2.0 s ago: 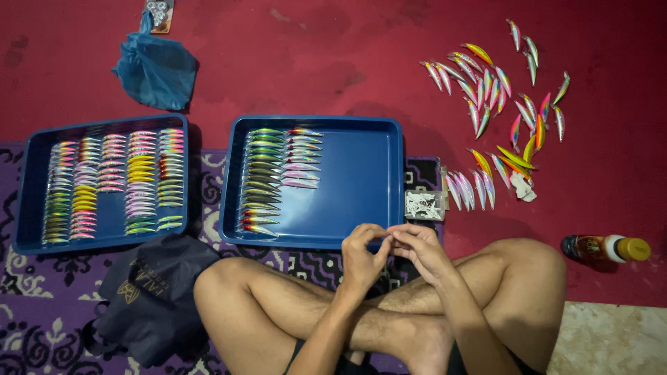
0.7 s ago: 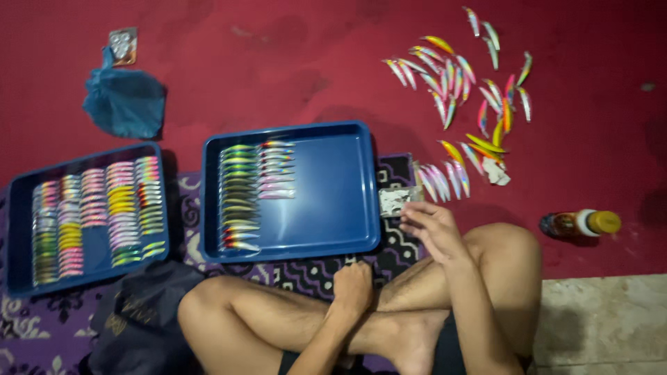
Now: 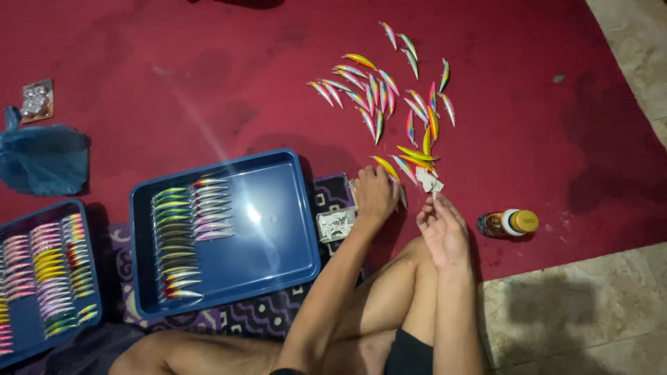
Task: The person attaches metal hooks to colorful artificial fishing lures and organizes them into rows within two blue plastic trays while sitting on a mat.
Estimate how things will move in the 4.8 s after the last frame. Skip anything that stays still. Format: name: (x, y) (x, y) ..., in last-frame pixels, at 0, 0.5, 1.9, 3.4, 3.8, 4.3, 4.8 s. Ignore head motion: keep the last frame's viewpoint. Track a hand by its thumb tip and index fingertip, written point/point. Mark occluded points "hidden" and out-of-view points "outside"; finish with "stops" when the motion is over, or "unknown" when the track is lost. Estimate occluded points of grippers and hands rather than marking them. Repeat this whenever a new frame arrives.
pink and white fishing lure: hidden hidden (310, 276) (288, 273) stops
left hand: (398, 183)/(383, 176) (390, 176)/(373, 176) (280, 278)/(284, 265) (277, 271)/(280, 259) (272, 272)/(279, 259) (277, 270)/(280, 260) (285, 270)/(280, 260)
right hand: (436, 202)/(436, 194) (435, 203)/(433, 195) (305, 259)/(307, 249) (281, 280)/(278, 280) stops

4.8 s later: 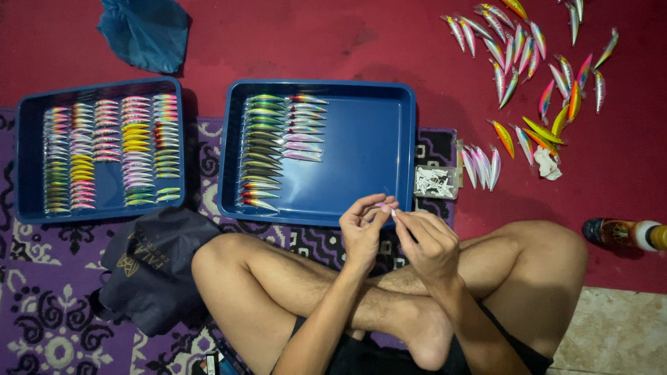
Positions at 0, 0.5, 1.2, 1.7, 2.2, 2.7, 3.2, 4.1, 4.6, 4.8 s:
pink and white fishing lure: (393, 213) (395, 212) (394, 213) (394, 213) (397, 216) (394, 217) (372, 210) (296, 164) stops
left hand: (390, 207)/(385, 195) (393, 206)/(386, 195) (391, 204)/(387, 193) (391, 205)/(387, 194) (392, 205)/(390, 196) (391, 204)/(387, 194) (371, 205)/(357, 190) (352, 208)/(349, 202) (357, 210)/(355, 201) (358, 210)/(356, 201)
right hand: (398, 214)/(394, 213) (398, 214)/(396, 211) (397, 218)/(395, 218) (398, 214)/(396, 210) (398, 212)/(399, 205) (397, 217)/(400, 205) (368, 217)/(367, 211) (299, 170)/(297, 165) stops

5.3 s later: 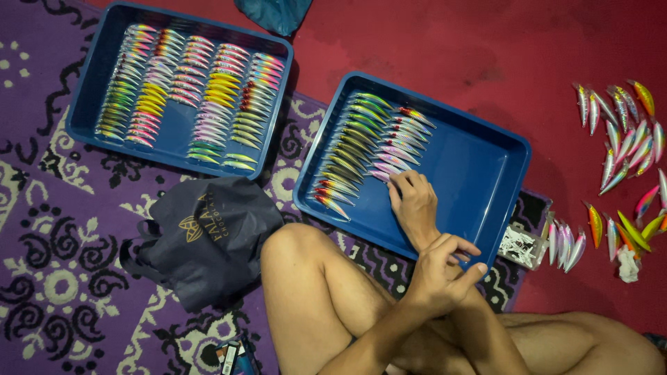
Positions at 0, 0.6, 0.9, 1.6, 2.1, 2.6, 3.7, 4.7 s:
left hand: (483, 266)/(478, 254) (487, 266)/(483, 256) (491, 268)/(486, 259) (485, 268)/(481, 258) (508, 307)/(506, 297) (504, 310)/(505, 296) (502, 273)/(502, 271) (497, 275)/(494, 275)
right hand: (391, 185)/(392, 180) (393, 185)/(396, 179) (392, 185)/(396, 180) (449, 204)/(446, 199) (561, 259)/(564, 250) (530, 257)/(532, 251) (496, 273)/(503, 266) (494, 265)/(488, 256)

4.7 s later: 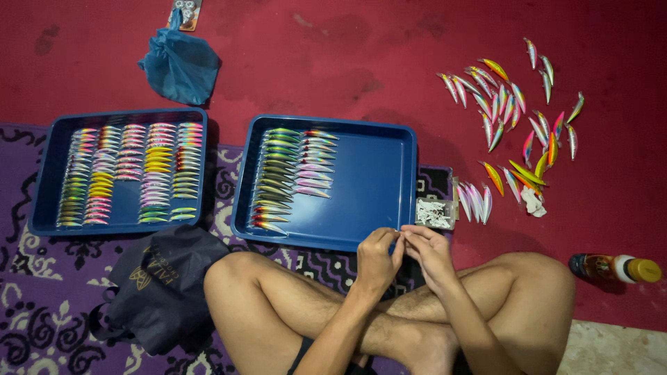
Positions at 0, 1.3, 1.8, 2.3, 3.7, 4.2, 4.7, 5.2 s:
pink and white fishing lure: (464, 203) (464, 203) (464, 203) hidden (399, 241) (396, 235) stops
left hand: (401, 238)/(400, 238) (400, 279)/(401, 280) (376, 277)/(379, 279) (488, 211)/(490, 198) (387, 228)/(385, 218) stops
right hand: (406, 232)/(402, 227) (419, 229)/(415, 225) (437, 223)/(435, 217) (537, 217)/(536, 211) (406, 233)/(409, 227) (402, 236)/(400, 234) (406, 236)/(405, 234) (406, 236)/(405, 235)

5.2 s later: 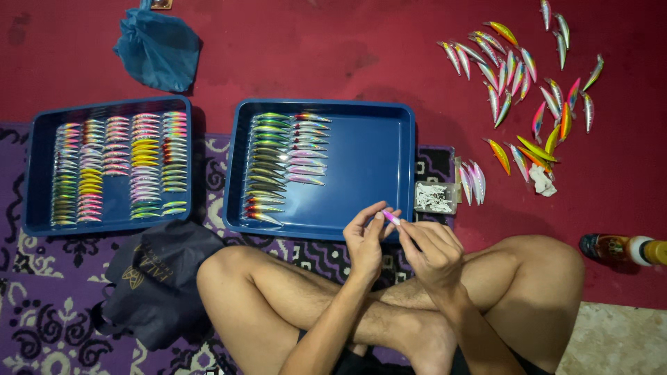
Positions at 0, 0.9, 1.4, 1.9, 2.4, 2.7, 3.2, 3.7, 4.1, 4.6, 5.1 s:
pink and white fishing lure: (393, 219) (394, 218) (397, 222) (398, 221) (382, 222) (346, 205) (297, 191) (291, 187) stops
left hand: (383, 213)/(385, 203) (396, 215)/(386, 202) (393, 214)/(384, 202) (397, 215)/(388, 202) (363, 207)/(366, 199) (351, 213)/(332, 196) (342, 225)/(337, 213) (348, 224)/(344, 212) (356, 225)/(351, 211) stops
right hand: (402, 224)/(401, 223) (402, 223)/(400, 223) (406, 225)/(408, 213) (399, 227)/(406, 213) (385, 229)/(389, 223) (359, 213)/(359, 209) (308, 194)/(309, 189) (303, 190)/(305, 187) stops

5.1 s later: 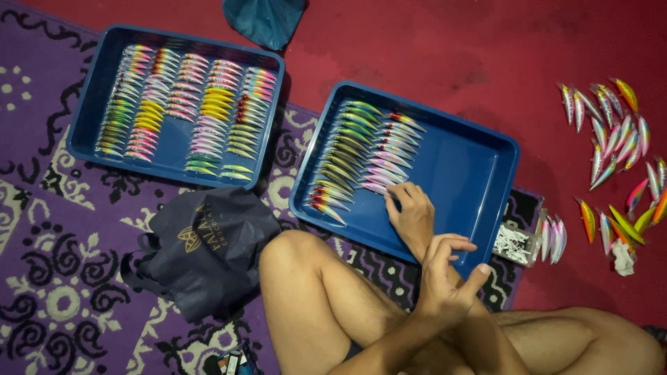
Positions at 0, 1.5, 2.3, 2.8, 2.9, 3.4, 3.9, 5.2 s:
left hand: (484, 267)/(475, 249) (504, 281)/(495, 273) (507, 280)/(498, 272) (509, 280)/(500, 272) (507, 280)/(498, 272) (508, 280)/(504, 273) (511, 279)/(515, 270) (511, 281)/(518, 281)
right hand: (387, 196)/(389, 190) (519, 244)/(518, 240) (524, 247)/(521, 239) (529, 243)/(522, 238) (526, 242)/(518, 239) (525, 250)/(526, 241) (503, 263)/(507, 255) (497, 271)/(491, 265)

